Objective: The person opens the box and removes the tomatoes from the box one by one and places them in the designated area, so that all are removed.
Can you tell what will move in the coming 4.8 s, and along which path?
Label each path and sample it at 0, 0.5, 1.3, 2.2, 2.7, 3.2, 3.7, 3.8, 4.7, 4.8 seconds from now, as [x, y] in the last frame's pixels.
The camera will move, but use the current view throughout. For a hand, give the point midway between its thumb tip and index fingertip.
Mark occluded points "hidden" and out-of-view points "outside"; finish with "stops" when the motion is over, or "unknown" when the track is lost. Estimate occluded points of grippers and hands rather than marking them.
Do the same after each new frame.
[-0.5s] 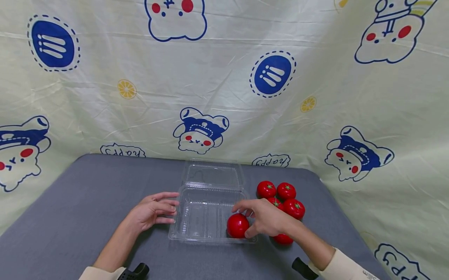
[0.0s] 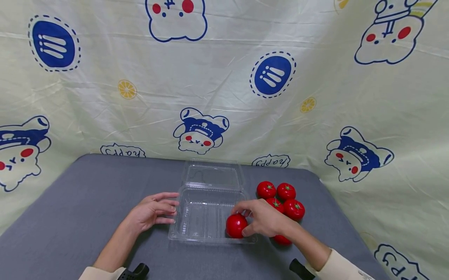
red tomato: [236, 226] [232, 225] [227, 222] [224, 222] [223, 221] [224, 217] [232, 211] [234, 210] [265, 201] [269, 201]
right hand: [244, 222] [237, 220] [231, 218] [227, 219] [226, 220] [227, 216] [234, 210] [235, 209] [266, 201] [270, 201]

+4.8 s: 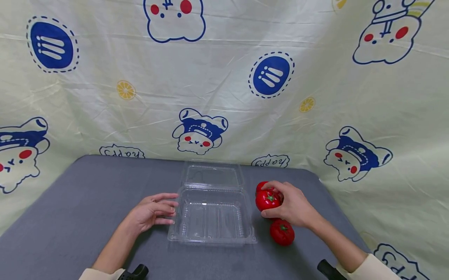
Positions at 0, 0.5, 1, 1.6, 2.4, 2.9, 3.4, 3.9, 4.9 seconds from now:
red tomato: [268, 201] [285, 208] [298, 216] [304, 224] [303, 229] stops
right hand: [270, 201] [284, 205] [299, 214] [304, 222] [304, 228] [304, 228] [305, 228] [305, 227] [295, 199]

